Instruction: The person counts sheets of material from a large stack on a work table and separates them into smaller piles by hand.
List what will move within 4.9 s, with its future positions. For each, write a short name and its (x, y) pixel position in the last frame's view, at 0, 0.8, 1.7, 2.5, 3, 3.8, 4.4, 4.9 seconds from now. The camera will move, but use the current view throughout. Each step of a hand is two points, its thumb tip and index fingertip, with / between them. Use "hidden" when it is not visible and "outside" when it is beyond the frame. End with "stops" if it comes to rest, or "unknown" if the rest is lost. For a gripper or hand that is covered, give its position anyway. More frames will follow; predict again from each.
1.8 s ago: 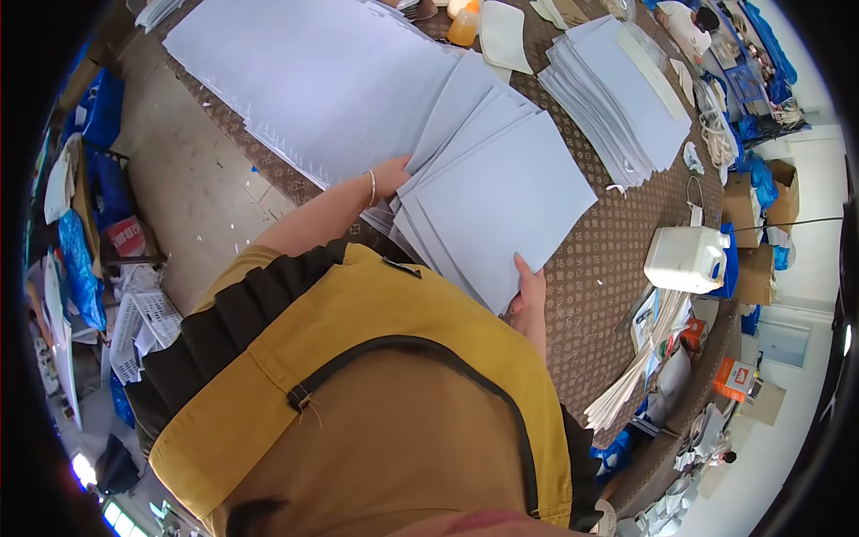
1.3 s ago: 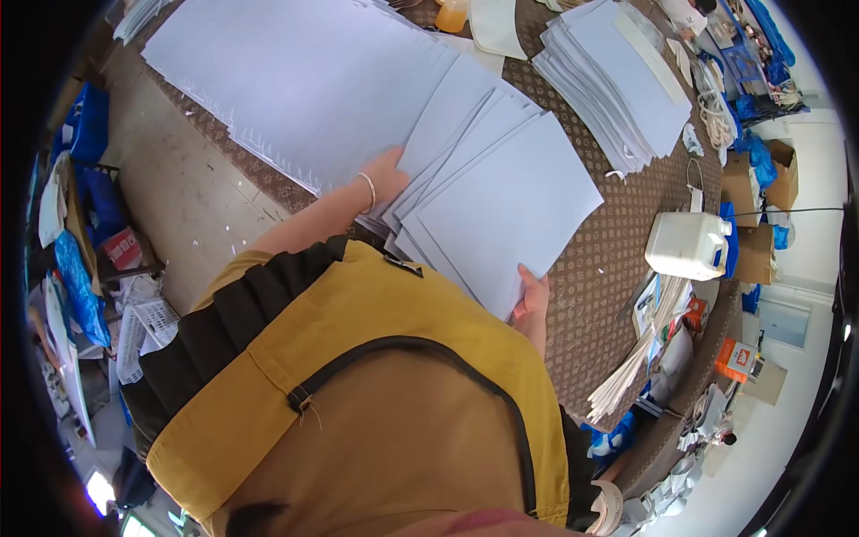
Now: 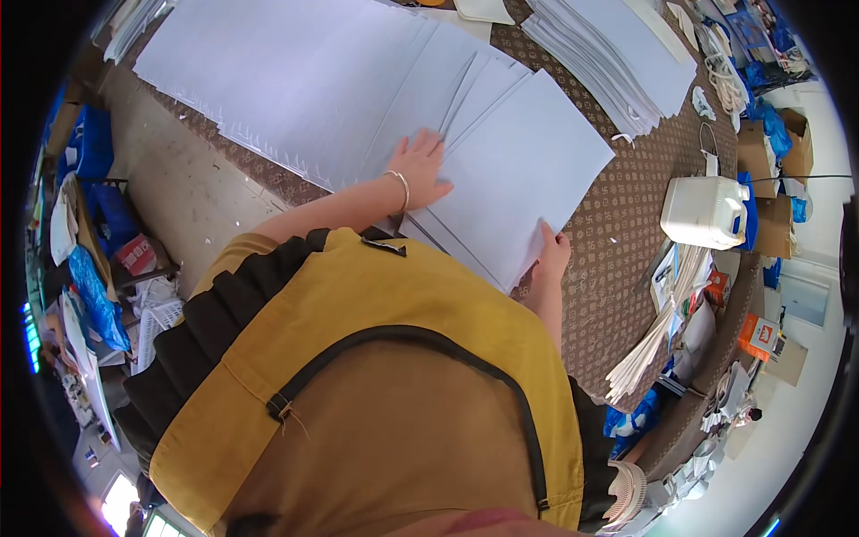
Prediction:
small batch of white sheets: (517, 177) (531, 193) (557, 211) (621, 314) stops
fanned batch of white sheets: hidden hidden (499, 150) (520, 200) (504, 183) (514, 177) (526, 196) (513, 182)
left hand: (444, 185)/(438, 140) (462, 155)/(465, 129) (480, 164)/(475, 145) (484, 166)/(477, 144) (430, 134)/(423, 117) (439, 154)/(439, 147) (443, 157)/(443, 149) (433, 144)/(426, 140)
right hand: (542, 225)/(550, 226) (541, 248)/(555, 240) (571, 267)/(581, 259) (626, 334)/(635, 336) (537, 231)/(550, 236) (536, 218)/(552, 212) (549, 250)/(557, 238) (535, 230)/(536, 217)

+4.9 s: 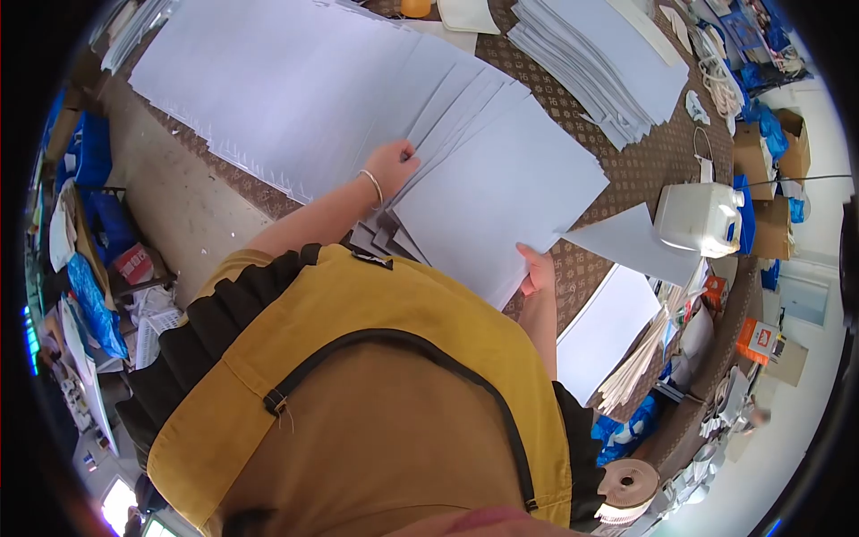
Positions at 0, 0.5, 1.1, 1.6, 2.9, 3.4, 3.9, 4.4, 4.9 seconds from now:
fanned batch of white sheets: (497, 196) (492, 167) (494, 174) (490, 180) (490, 178) (487, 173) (492, 172) (505, 183) (509, 199)
left hand: (415, 160)/(408, 156) (392, 127)/(388, 104) (401, 129)/(395, 112) (391, 147)/(383, 151) (414, 185)/(413, 162) (405, 140)/(403, 141) (428, 204)/(428, 170) (437, 227)/(446, 191) (427, 177)/(423, 163)
right hand: (520, 244)/(522, 231) (520, 209)/(525, 194) (521, 222)/(524, 207) (521, 231)/(524, 214) (525, 219)/(532, 209) (523, 213)/(533, 202) (527, 218)/(536, 217) (532, 236)/(546, 234) (533, 255)/(540, 243)

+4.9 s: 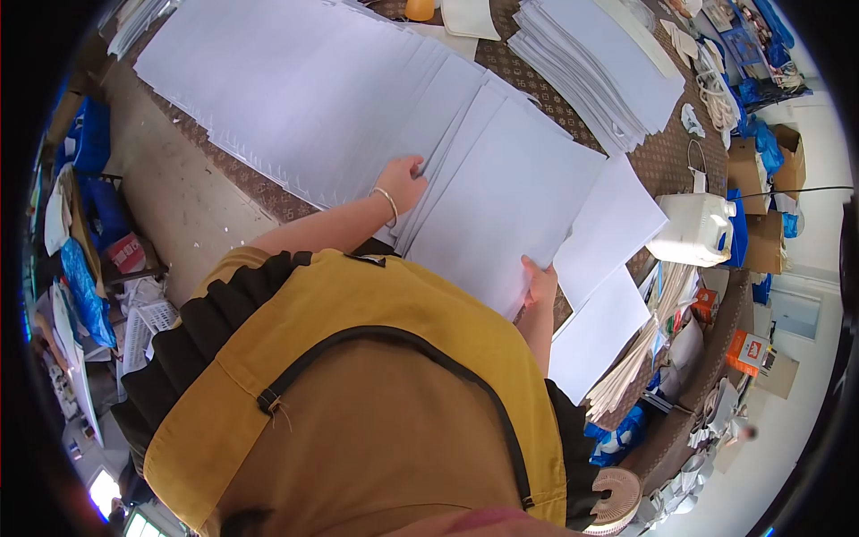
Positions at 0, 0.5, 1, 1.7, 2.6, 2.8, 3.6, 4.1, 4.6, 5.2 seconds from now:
left hand: (422, 177)/(419, 163) (404, 166)/(404, 158) (399, 179)/(405, 153) (415, 189)/(417, 163) (421, 178)/(424, 161) (420, 182)/(426, 162) (424, 163)/(417, 163) (419, 167)/(412, 167) (415, 151)/(409, 147) (420, 154)/(407, 156)
right hand: (524, 258)/(532, 247) (514, 243)/(522, 233) (515, 239)/(525, 230) (513, 244)/(522, 236) (513, 250)/(525, 247) (515, 249)/(528, 243) (513, 257)/(524, 251) (517, 251)/(532, 246) stops

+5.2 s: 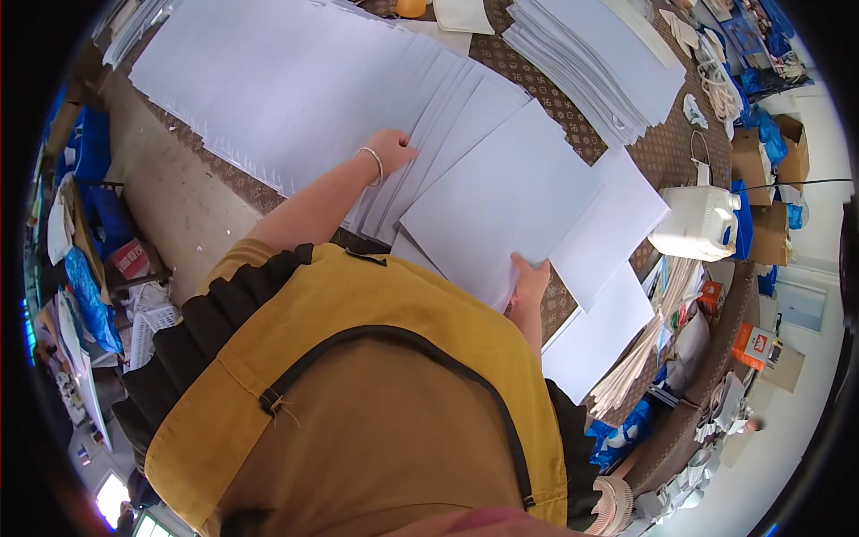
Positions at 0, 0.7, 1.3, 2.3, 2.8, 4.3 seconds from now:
fanned batch of white sheets: (499, 201) (501, 197) (500, 200) (502, 180) (470, 181) (478, 187)
single white sheet: (611, 226) (611, 226) (611, 226) (611, 226) (611, 226) (594, 218)
left hand: (414, 153)/(402, 155) (410, 155)/(399, 153) (408, 200)/(414, 189) (422, 164)/(412, 167) (420, 164)/(410, 165) (445, 211)/(442, 174)
right hand: (516, 254)/(532, 242) (517, 251)/(534, 240) (518, 252)/(534, 243) (539, 242)/(551, 231) (519, 230)/(530, 218) (602, 259)/(610, 270)

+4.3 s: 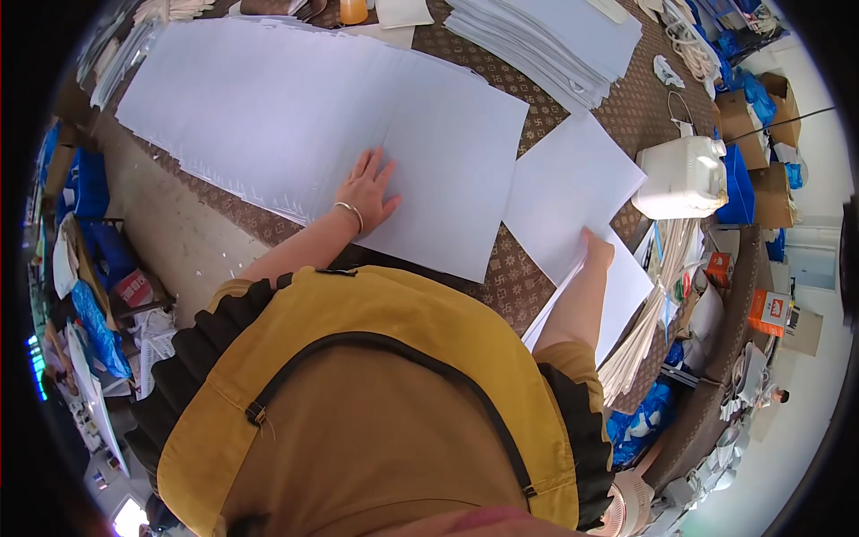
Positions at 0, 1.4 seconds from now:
single white sheet: (572, 192) (601, 316)
right hand: (584, 231)/(597, 244) (537, 237)/(550, 240)

